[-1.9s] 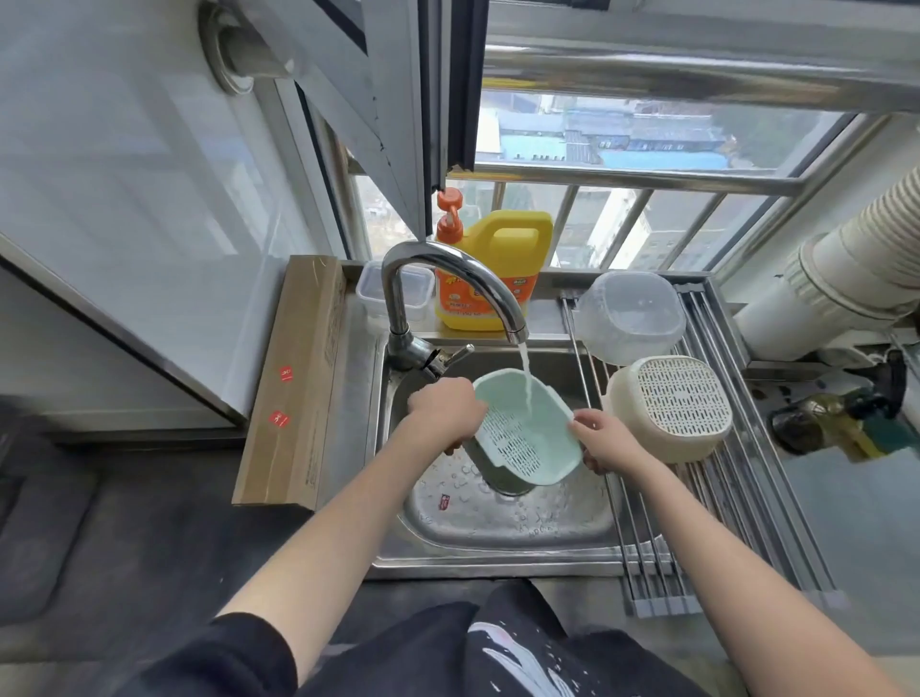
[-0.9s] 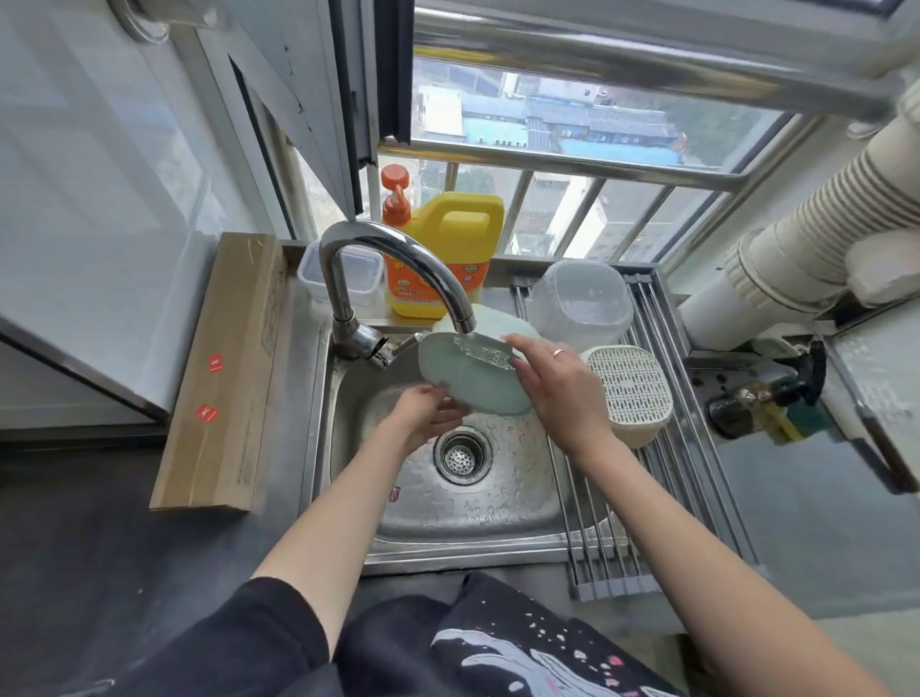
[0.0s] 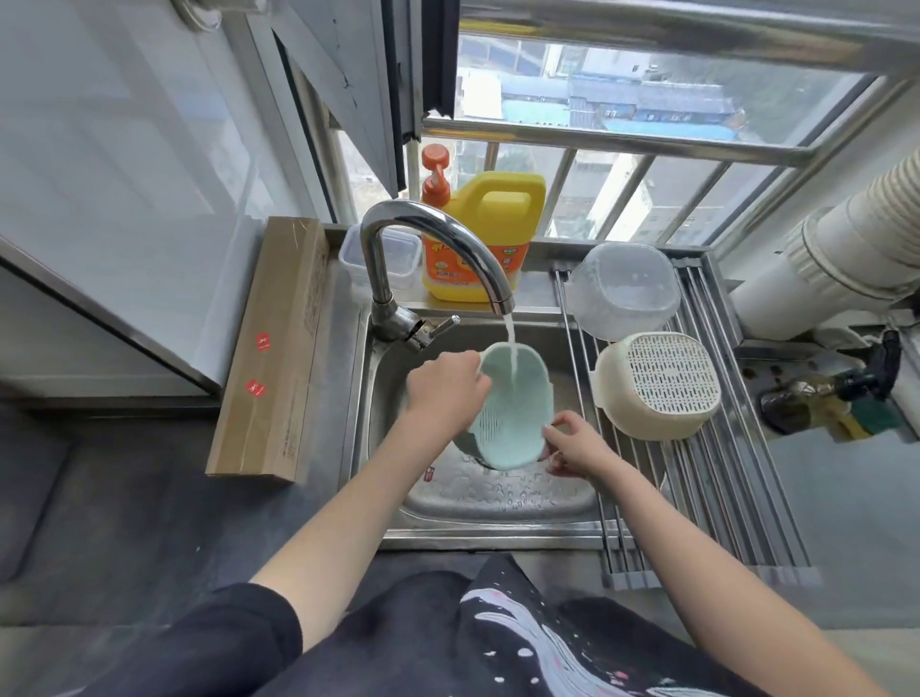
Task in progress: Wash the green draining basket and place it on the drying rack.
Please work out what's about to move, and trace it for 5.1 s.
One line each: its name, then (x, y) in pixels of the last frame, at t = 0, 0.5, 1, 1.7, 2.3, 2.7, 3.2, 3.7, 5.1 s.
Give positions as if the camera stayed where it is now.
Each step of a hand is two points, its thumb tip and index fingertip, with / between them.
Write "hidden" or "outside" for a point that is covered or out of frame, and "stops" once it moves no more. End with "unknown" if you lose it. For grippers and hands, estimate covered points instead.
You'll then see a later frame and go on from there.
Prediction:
green draining basket: (509, 407) (503, 364) (520, 358) (483, 409) (508, 364) (508, 404) (516, 407) (523, 392) (502, 378)
left hand: (474, 369)/(465, 380) (450, 373)/(439, 389) (476, 378)/(473, 387) (436, 395)/(440, 382) (466, 396)/(454, 375) (447, 394)/(457, 403) (466, 402)/(459, 374) (489, 406)/(486, 360) (481, 361)/(498, 372)
right hand: (545, 429)/(544, 430) (566, 364)/(565, 365) (563, 323)/(560, 312) (537, 406)/(536, 401) (568, 361)/(569, 349) (581, 425)/(574, 434) (567, 434)/(541, 435) (546, 377)/(514, 383) (521, 388)/(490, 423)

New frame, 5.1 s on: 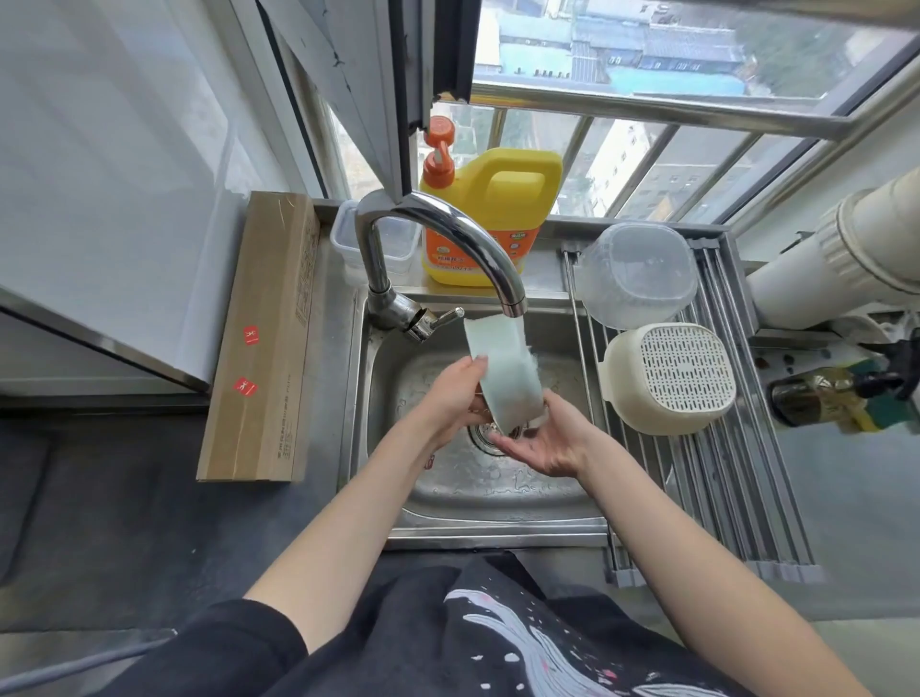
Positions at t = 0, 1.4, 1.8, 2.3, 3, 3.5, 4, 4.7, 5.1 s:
green draining basket: (507, 374) (519, 379) (512, 372) (505, 367) (471, 385) (519, 366) (491, 388) (524, 395) (526, 397)
left hand: (485, 356)/(504, 368) (460, 334)/(495, 337) (466, 350)/(489, 361) (455, 349)/(477, 354) (435, 417)/(448, 412) (444, 357)/(479, 382) (443, 403)/(448, 374) (488, 407)/(478, 426) (442, 344)/(484, 396)
right hand: (527, 384)/(494, 418) (560, 368)/(543, 380) (543, 343)/(556, 336) (570, 325)/(536, 342) (499, 326)/(497, 341) (484, 404)/(485, 398) (537, 395)/(544, 376) (581, 368)/(575, 352) (577, 381)/(579, 343)

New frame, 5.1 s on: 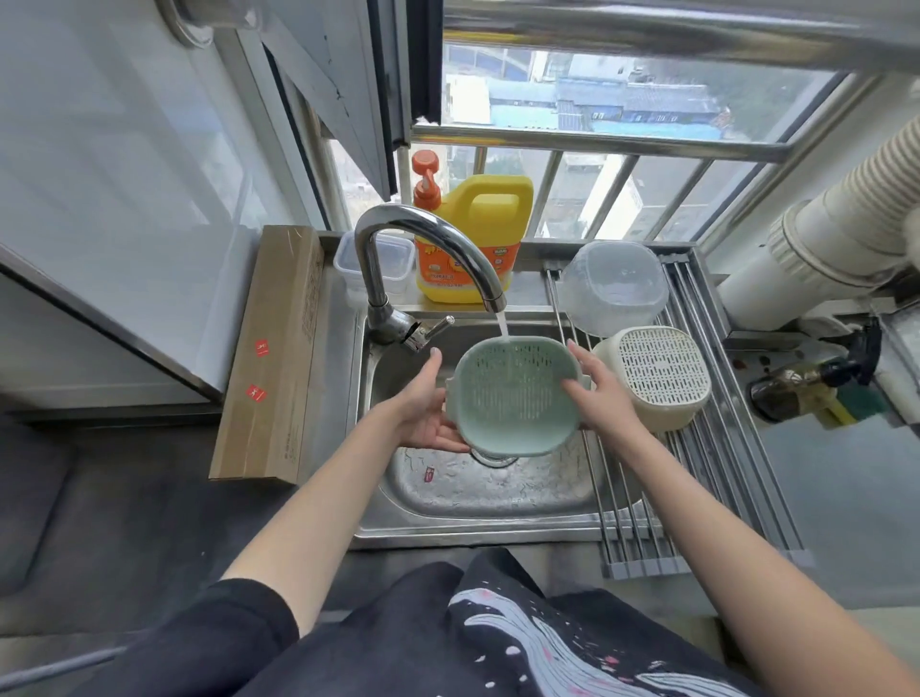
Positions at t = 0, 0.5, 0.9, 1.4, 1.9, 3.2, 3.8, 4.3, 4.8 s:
green draining basket: (515, 395) (533, 399) (519, 384) (514, 392) (491, 388) (514, 397) (518, 397) (501, 444) (512, 433)
left hand: (435, 349)/(477, 398) (510, 366)/(511, 347) (493, 351)/(473, 338) (472, 362)/(479, 343) (447, 327)/(456, 329) (488, 368)/(485, 380) (491, 380)/(465, 375) (475, 423)/(466, 430) (486, 423)/(466, 415)
right hand: (561, 377)/(561, 344) (571, 364)/(534, 389) (540, 373)/(561, 327) (540, 365)/(547, 375) (518, 356)/(516, 376) (559, 354)/(564, 358) (566, 376)/(561, 374) (539, 411)/(541, 416) (562, 403)/(559, 402)

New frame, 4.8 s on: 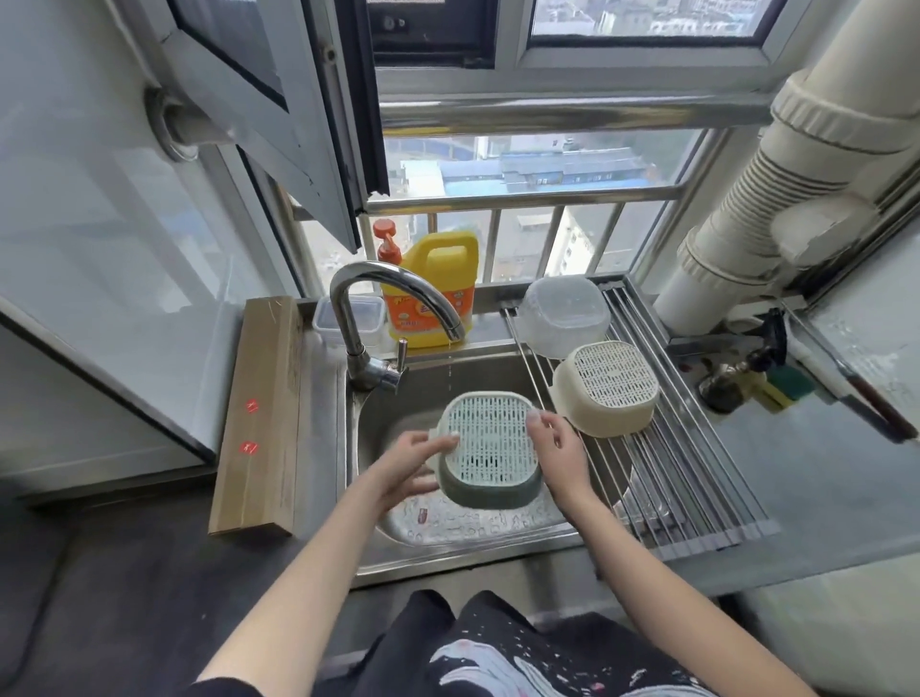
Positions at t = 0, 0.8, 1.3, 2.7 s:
green draining basket: (489, 448) (605, 488) (655, 477) (646, 480)
left hand: (464, 443)/(448, 443) (580, 482)/(545, 486) (638, 471)/(595, 481) (629, 449)/(604, 405)
right hand: (529, 414)/(528, 416) (648, 450)/(636, 446) (692, 445)/(686, 455) (636, 419)/(627, 384)

